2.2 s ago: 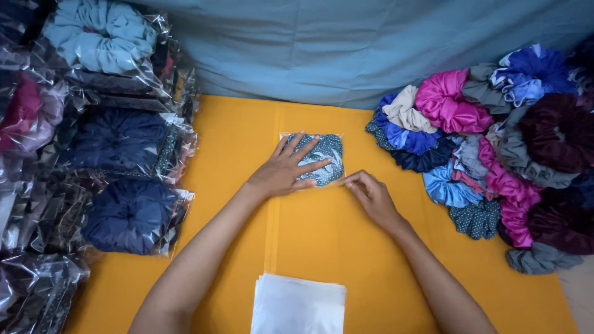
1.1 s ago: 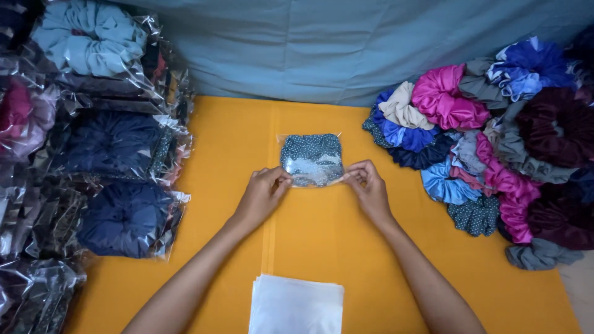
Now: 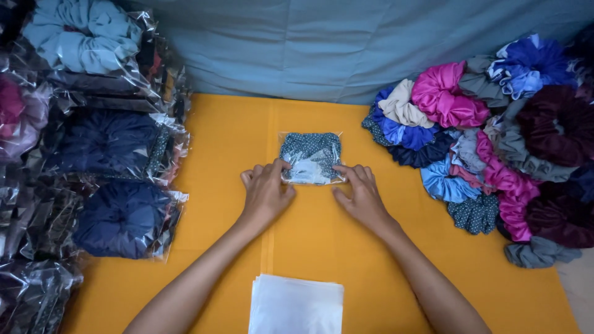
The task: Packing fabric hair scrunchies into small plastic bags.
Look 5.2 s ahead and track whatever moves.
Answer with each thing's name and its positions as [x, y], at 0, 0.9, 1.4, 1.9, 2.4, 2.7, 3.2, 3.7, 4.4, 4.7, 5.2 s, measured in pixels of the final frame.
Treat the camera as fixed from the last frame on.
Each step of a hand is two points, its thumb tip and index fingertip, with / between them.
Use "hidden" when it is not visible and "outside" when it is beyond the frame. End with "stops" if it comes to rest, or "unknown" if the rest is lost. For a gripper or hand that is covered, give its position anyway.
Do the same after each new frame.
bagged teal polka-dot scrunchie: [311, 158] [309, 174] [307, 179] stops
left hand: [288, 190]/[287, 171] [283, 156]/[272, 151] [288, 161]/[279, 145] [308, 175]/[300, 151] stops
right hand: [334, 192]/[334, 171] [335, 155]/[336, 151] [329, 162]/[332, 150] [328, 161]/[329, 150] [320, 169]/[317, 154] [313, 181]/[312, 157] stops

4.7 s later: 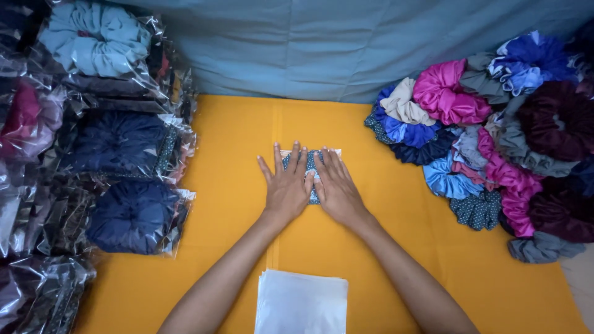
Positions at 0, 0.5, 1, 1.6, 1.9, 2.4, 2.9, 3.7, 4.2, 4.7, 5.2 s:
bagged teal polka-dot scrunchie: [311, 176] [312, 177] [312, 172] [314, 175] [308, 182] [231, 214] [149, 228] [140, 214] [138, 216] [121, 209] [121, 209]
left hand: [312, 172]/[305, 150] [311, 173]/[304, 150] [288, 165]/[289, 148] [287, 160]/[281, 154] [280, 166]/[272, 158] [195, 191]/[183, 184] [100, 204]/[99, 201] [165, 237]/[134, 201] [159, 238]/[130, 202] [186, 228]/[166, 203] [293, 231]/[295, 210]
right hand: [317, 179]/[314, 155] [316, 182]/[313, 156] [322, 173]/[326, 140] [320, 177]/[327, 150] [317, 181]/[322, 152] [252, 209]/[253, 178] [171, 221]/[174, 197] [181, 189]/[183, 180] [180, 189]/[182, 180] [221, 179]/[221, 172] [405, 134]/[403, 128]

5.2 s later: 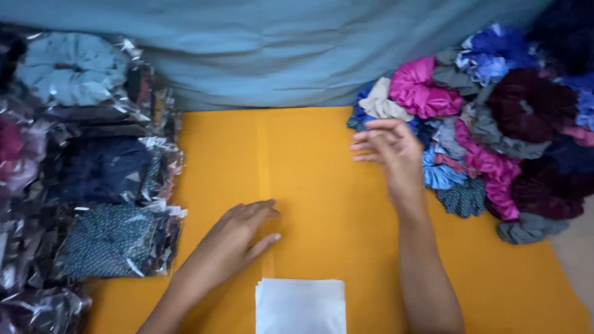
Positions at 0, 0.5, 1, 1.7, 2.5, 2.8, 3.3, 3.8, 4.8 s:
maroon satin scrunchie: [530, 105] [530, 105] [534, 101] [485, 104] [294, 174] [290, 176] [290, 175] [294, 174] [292, 169]
left hand: [277, 238]/[278, 217] [422, 188]/[430, 178] [507, 97]/[497, 72] [462, 95]/[433, 80] [281, 178]/[270, 169] [274, 180]/[267, 178] [275, 189]/[278, 185] [276, 201]/[282, 186] [279, 196]/[278, 192]
right hand: [372, 133]/[370, 127] [542, 123]/[546, 120] [544, 130]/[582, 123] [494, 119]/[551, 92] [305, 169]/[301, 145] [282, 211]/[278, 190] [294, 195]/[290, 196] [284, 202]/[292, 195] [296, 196]/[292, 192]

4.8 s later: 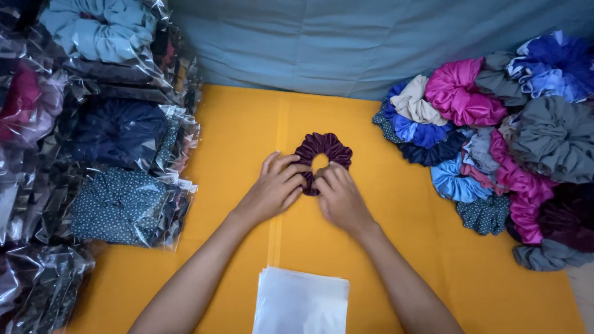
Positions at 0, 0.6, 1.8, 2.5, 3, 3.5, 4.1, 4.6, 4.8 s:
left hand: [302, 189]/[302, 185] [300, 195]/[306, 179] [295, 192]/[302, 179] [301, 187]/[301, 184] [297, 182]/[301, 179] [302, 185]/[303, 178] [295, 179]/[301, 174] [295, 179]/[301, 172] [301, 184]/[303, 181]
right hand: [319, 192]/[317, 187] [308, 195]/[307, 179] [315, 189]/[313, 184] [318, 184]/[315, 180] [324, 185]/[322, 183] [320, 184]/[319, 179] [319, 184]/[316, 180] [316, 183]/[312, 177] [323, 182]/[321, 180]

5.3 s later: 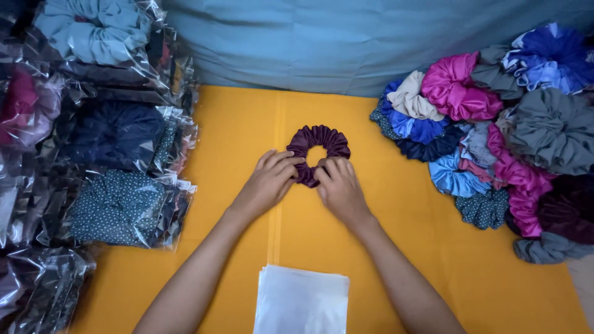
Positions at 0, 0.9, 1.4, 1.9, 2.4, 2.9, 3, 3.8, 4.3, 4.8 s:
small clear plastic bag: hidden hidden hidden hidden hidden hidden hidden [291, 278] [295, 225] [283, 159]
left hand: [295, 181]/[295, 178] [291, 181]/[300, 169] [292, 180]/[303, 166] [290, 182]/[296, 166] [295, 178]/[294, 175] [293, 173]/[298, 170] [294, 172]/[298, 171] [303, 190]/[307, 193] [290, 210]/[298, 197] [263, 152]/[248, 130]
right hand: [323, 181]/[320, 179] [306, 186]/[306, 176] [304, 188]/[302, 176] [313, 193]/[303, 174] [309, 188]/[309, 180] [307, 284]/[297, 262] [309, 278]/[300, 266] [310, 245]/[305, 239] [330, 183]/[324, 176] [333, 159]/[327, 161]

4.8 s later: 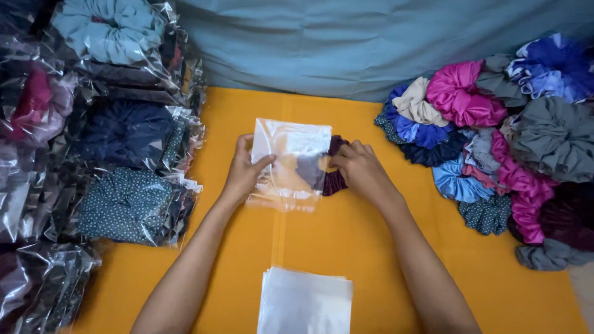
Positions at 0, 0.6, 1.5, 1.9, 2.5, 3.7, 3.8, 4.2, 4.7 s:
maroon satin scrunchie: [327, 165] [355, 188] [361, 214] [319, 212] [314, 211] [322, 194] [322, 195] [322, 191] [321, 186]
small clear plastic bag: [290, 164] [285, 153] [296, 158] [298, 158] [298, 156] [299, 137] [299, 137] [302, 135] [312, 136]
left hand: [271, 156]/[257, 135] [278, 167]/[278, 148] [295, 185]/[295, 178] [298, 187]/[298, 180] [299, 176]/[297, 174] [292, 182]/[297, 166] [291, 181]/[299, 166] [289, 187]/[304, 167] [288, 183]/[300, 155]
right hand: [339, 165]/[333, 167] [351, 177]/[332, 164] [360, 202]/[346, 189] [315, 201]/[302, 187] [310, 200]/[299, 186] [323, 182]/[320, 165] [324, 181]/[321, 164] [325, 180]/[331, 159] [327, 176]/[336, 150]

